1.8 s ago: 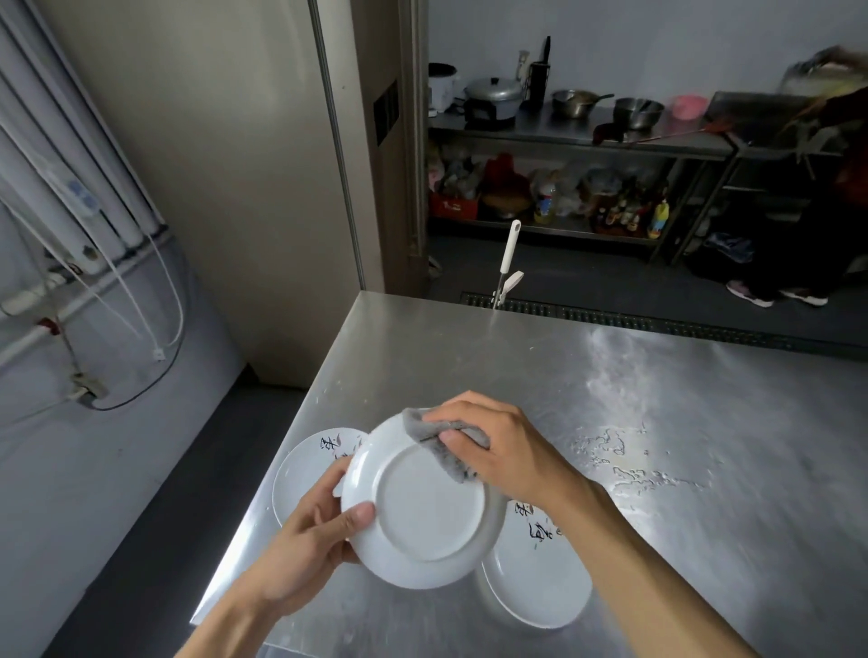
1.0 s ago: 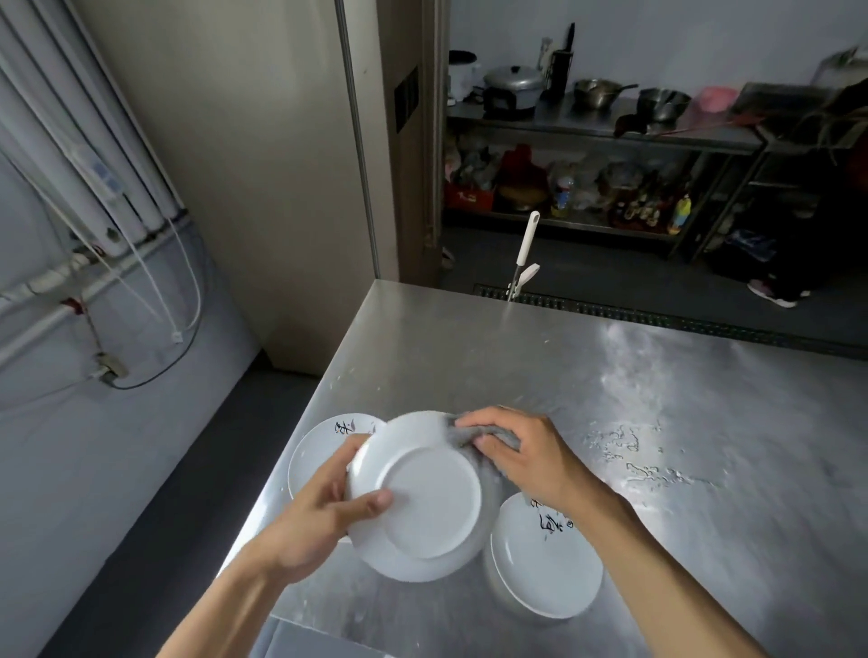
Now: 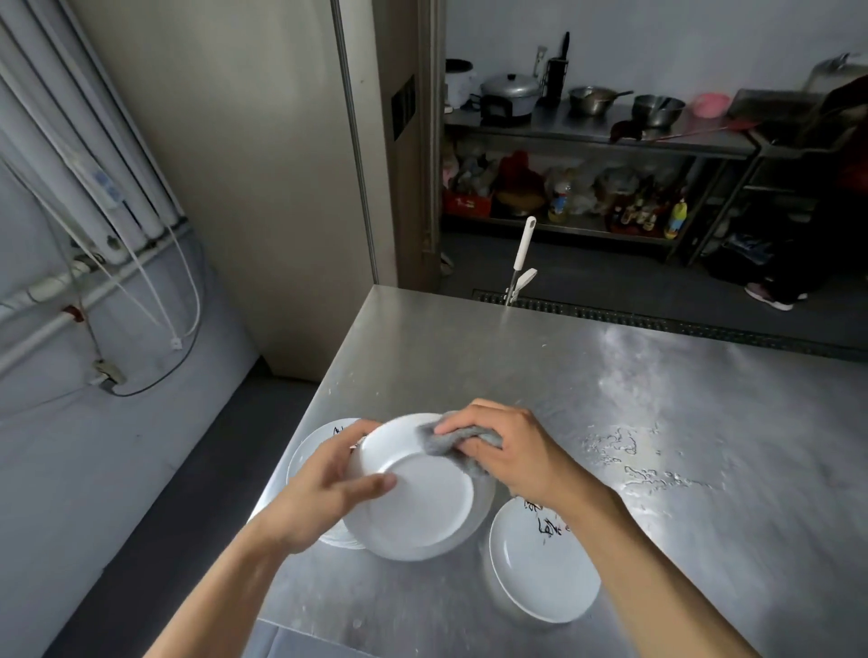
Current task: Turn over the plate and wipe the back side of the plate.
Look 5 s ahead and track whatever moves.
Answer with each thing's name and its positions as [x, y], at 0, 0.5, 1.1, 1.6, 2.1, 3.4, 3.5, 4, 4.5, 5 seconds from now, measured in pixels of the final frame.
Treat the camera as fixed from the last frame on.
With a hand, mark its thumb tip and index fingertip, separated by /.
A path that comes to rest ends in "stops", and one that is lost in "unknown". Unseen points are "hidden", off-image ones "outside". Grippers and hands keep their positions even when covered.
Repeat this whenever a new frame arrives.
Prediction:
gray cloth: [458, 440] [457, 436] [462, 430] [461, 420] [472, 413] [465, 423] [456, 412] [462, 432] [441, 442] [466, 436]
white plate with calligraphy: [419, 487] [435, 492] [429, 482] [438, 480] [432, 476] [414, 479] [419, 475] [399, 486] [404, 506] [397, 451]
left hand: [401, 472]/[403, 434] [409, 484]/[404, 449] [406, 479]/[390, 447] [409, 493]/[395, 449] [398, 484]/[387, 447] [391, 491]/[381, 443] [397, 496]/[388, 445] [366, 482]/[363, 448] [372, 496]/[368, 473] [367, 463]/[358, 433]
right hand: [459, 437]/[434, 424] [463, 436]/[442, 421] [466, 430]/[444, 414] [464, 422]/[440, 406] [468, 416]/[448, 396] [458, 424]/[441, 403] [452, 419]/[435, 397] [450, 439]/[434, 414] [433, 449]/[416, 425] [456, 443]/[449, 415]

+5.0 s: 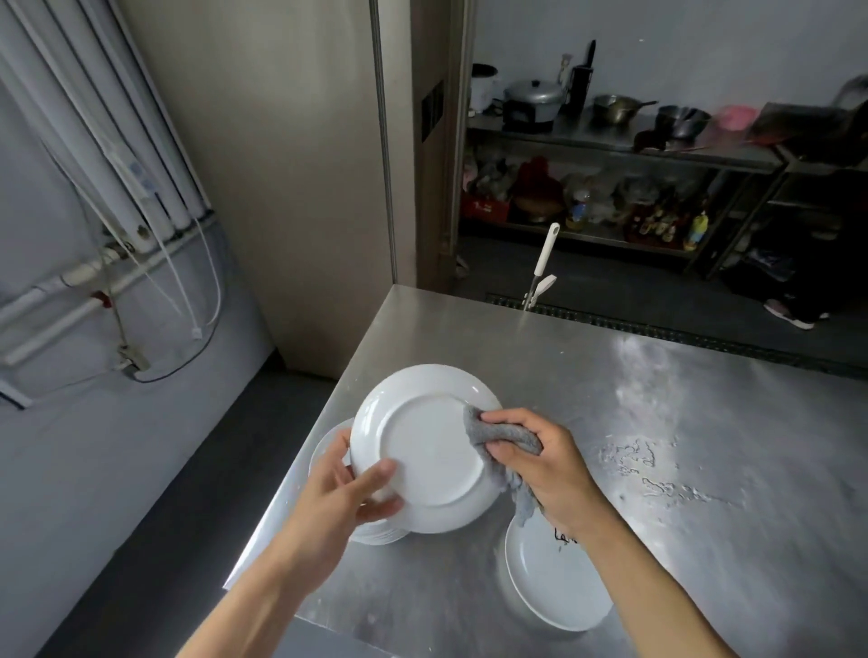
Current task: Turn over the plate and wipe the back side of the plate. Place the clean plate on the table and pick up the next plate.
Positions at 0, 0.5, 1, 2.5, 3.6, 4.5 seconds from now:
gray cloth: [498, 437] [480, 509] [570, 476] [530, 473] [413, 449] [439, 468]
white plate with calligraphy: [430, 448] [433, 485] [512, 495] [560, 564] stops
white plate with calligraphy: [346, 468] [346, 468] [346, 468] [346, 468] [360, 462] [436, 440]
left hand: [399, 458]/[389, 428] [386, 484]/[419, 489] [466, 504]/[474, 443] [466, 488]/[470, 470] [317, 493]/[322, 465] [408, 476]/[413, 421]
right hand: [487, 443]/[481, 415] [497, 495]/[472, 493] [561, 479]/[569, 452] [536, 480]/[534, 483] [416, 449]/[413, 458] [450, 472]/[438, 468]

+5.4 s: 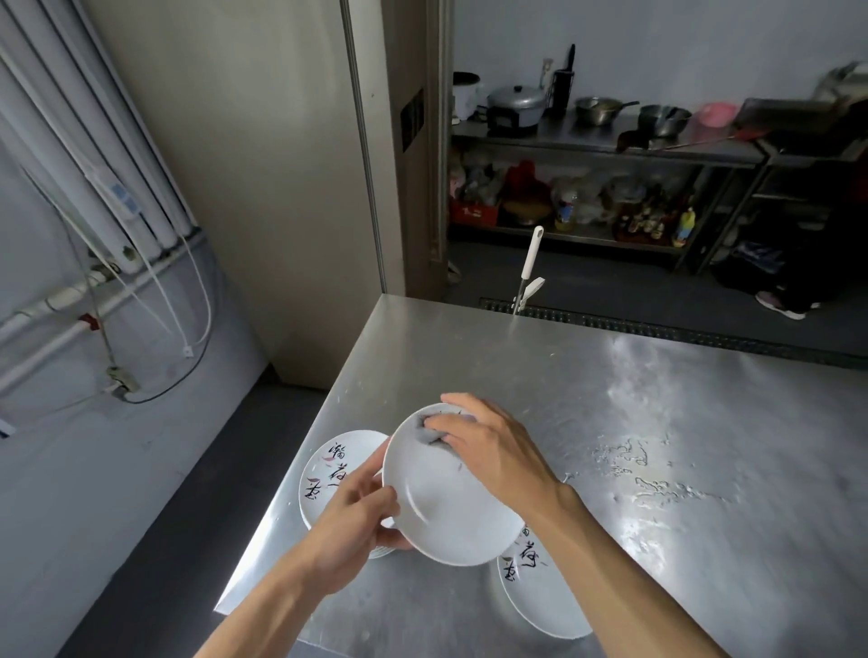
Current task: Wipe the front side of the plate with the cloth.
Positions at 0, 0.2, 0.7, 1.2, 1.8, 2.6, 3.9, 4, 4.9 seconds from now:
gray cloth: [434, 430] [459, 428] [453, 420] [476, 421] [472, 411] [462, 440] [474, 419] [471, 418] [473, 448]
white plate with calligraphy: [453, 484] [445, 479] [459, 477] [433, 463] [428, 469] [409, 458] [422, 462] [426, 473] [410, 446]
left hand: [399, 508]/[421, 438] [392, 509]/[410, 435] [408, 498]/[430, 448] [388, 495]/[408, 455] [384, 500]/[402, 460] [371, 501]/[388, 458] [388, 504]/[393, 458] [375, 491]/[384, 453] [381, 493]/[388, 445]
right hand: [455, 437]/[429, 426] [482, 433]/[454, 424] [477, 418]/[453, 416] [475, 432]/[465, 425] [494, 428]/[466, 405] [500, 449]/[465, 435] [472, 440]/[464, 436] [471, 438]/[463, 438] [468, 465]/[460, 464]

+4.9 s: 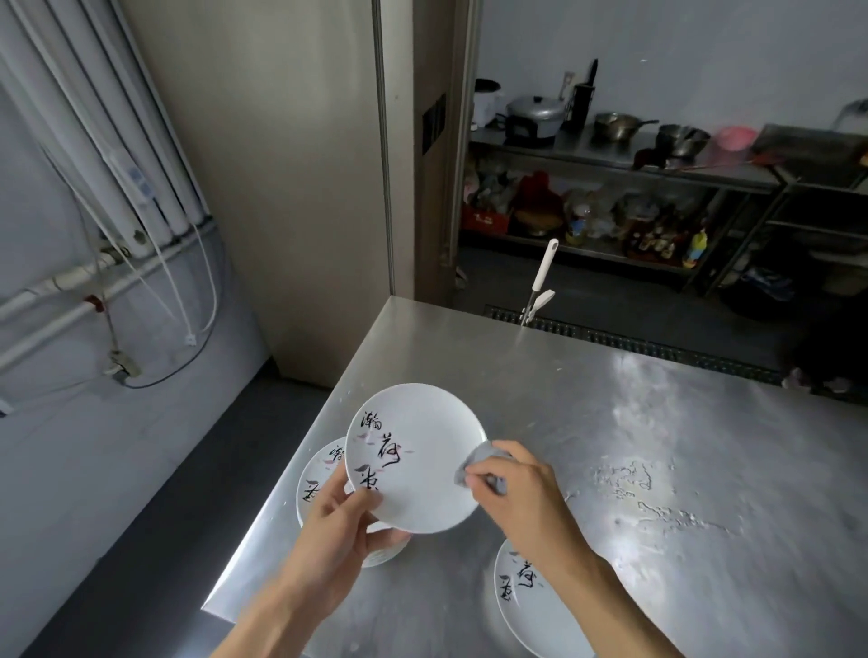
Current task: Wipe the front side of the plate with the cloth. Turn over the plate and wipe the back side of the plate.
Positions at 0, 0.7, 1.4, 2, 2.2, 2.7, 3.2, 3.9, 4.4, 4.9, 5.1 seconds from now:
gray cloth: [480, 463] [478, 454] [482, 436] [478, 440] [480, 455] [464, 459] [477, 441] [478, 489] [511, 481] [476, 463] [454, 478]
white plate with calligraphy: [416, 457] [418, 443] [424, 471] [414, 453] [414, 461] [402, 455] [416, 476] [406, 462] [433, 470] [449, 500] [436, 489]
left hand: [384, 503]/[394, 454] [392, 497]/[398, 450] [374, 498]/[389, 453] [396, 514]/[393, 461] [375, 494]/[382, 453] [386, 520]/[385, 467] [363, 507]/[380, 470] [388, 517]/[374, 470] [416, 547]/[460, 512] [429, 492]/[436, 464] [411, 479]/[422, 459]
right hand: [473, 480]/[466, 478] [464, 463]/[462, 459] [479, 450]/[477, 453] [468, 455]/[462, 459] [472, 470]/[466, 474] [455, 472]/[452, 479] [472, 455]/[470, 460] [463, 483]/[463, 475] [492, 475]/[489, 465] [462, 456]/[467, 444] [432, 486]/[439, 467]

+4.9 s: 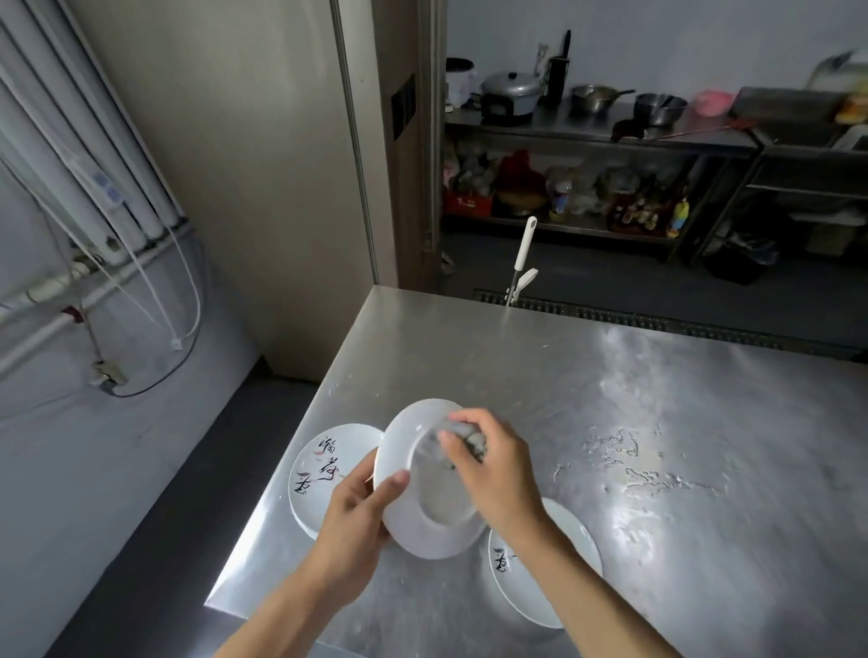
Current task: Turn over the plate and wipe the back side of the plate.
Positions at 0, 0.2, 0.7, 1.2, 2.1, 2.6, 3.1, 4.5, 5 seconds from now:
gray cloth: [457, 441] [437, 458] [402, 464] [434, 436] [446, 429] [438, 431] [435, 454] [490, 453] [497, 454]
white plate with calligraphy: [433, 479] [419, 470] [404, 497] [400, 498] [413, 506] [415, 505] [422, 531] [399, 451] [409, 468]
left hand: [412, 472]/[418, 446] [393, 462]/[404, 441] [375, 483]/[389, 457] [357, 484]/[372, 457] [364, 499]/[376, 457] [382, 500]/[380, 454] [397, 498]/[396, 454] [371, 458]/[354, 431] [379, 457]/[375, 426]
right hand: [442, 435]/[448, 424] [415, 467]/[421, 448] [396, 455]/[391, 451] [429, 430]/[424, 417] [438, 433]/[431, 425] [433, 434]/[422, 427] [428, 456]/[416, 450] [466, 438]/[461, 426] [471, 448]/[468, 436]

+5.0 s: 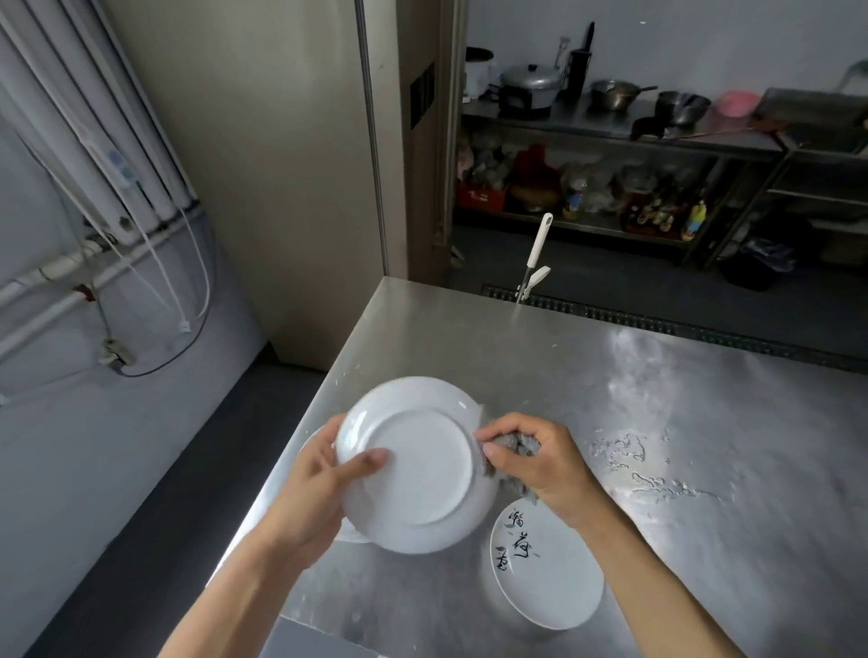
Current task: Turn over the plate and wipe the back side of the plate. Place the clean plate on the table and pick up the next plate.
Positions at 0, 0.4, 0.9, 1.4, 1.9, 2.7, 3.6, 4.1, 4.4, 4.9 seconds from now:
gray cloth: [507, 454] [514, 443] [521, 464] [495, 500] [529, 438] [557, 501] [617, 569] [611, 572] [604, 552] [404, 453]
white plate with calligraphy: [418, 464] [433, 455] [427, 473] [413, 442] [449, 473] [478, 488] [551, 551] [550, 555] [548, 554] [542, 549]
white plate with calligraphy: [332, 475] [332, 475] [332, 475] [332, 475] [332, 475] [332, 475] [332, 475] [332, 475] [332, 475] [310, 418]
left hand: [388, 452]/[384, 419] [403, 456]/[401, 422] [388, 465]/[385, 436] [392, 465]/[382, 433] [402, 459]/[413, 441] [433, 462]/[470, 506] [487, 562]/[517, 537] [496, 563]/[519, 548] [505, 560]/[507, 529] [302, 473]/[311, 460]
right hand: [481, 448]/[480, 436] [494, 433]/[490, 420] [498, 446]/[491, 432] [472, 470]/[474, 463] [509, 430]/[505, 417] [533, 515]/[525, 501] [597, 582]/[601, 548] [600, 584]/[598, 555] [587, 554]/[593, 535] [396, 468]/[399, 451]

